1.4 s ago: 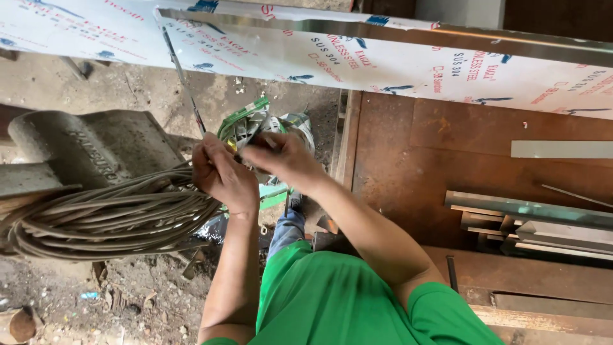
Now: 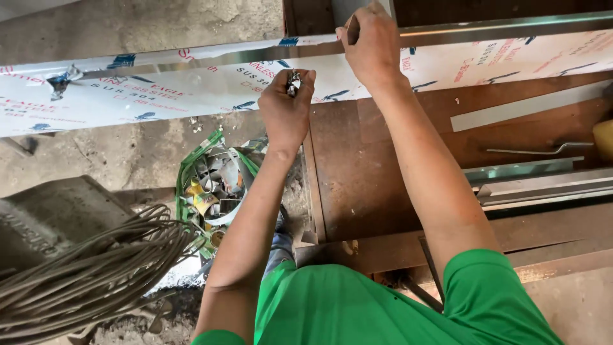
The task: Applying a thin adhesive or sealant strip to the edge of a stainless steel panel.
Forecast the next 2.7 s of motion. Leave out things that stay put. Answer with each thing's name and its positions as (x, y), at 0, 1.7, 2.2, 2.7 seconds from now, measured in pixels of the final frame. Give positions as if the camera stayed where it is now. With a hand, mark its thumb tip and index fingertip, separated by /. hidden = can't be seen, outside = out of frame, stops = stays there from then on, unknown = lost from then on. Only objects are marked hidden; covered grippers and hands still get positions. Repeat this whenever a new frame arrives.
thin dark strip with a crumpled film end: (293, 83) (176, 88) (181, 94) (48, 108)
left hand: (311, 71)/(306, 77) (155, 79)/(171, 93) (130, 39)/(129, 30) outside
right hand: (339, 29)/(353, 32) (215, 46)/(201, 34) unknown

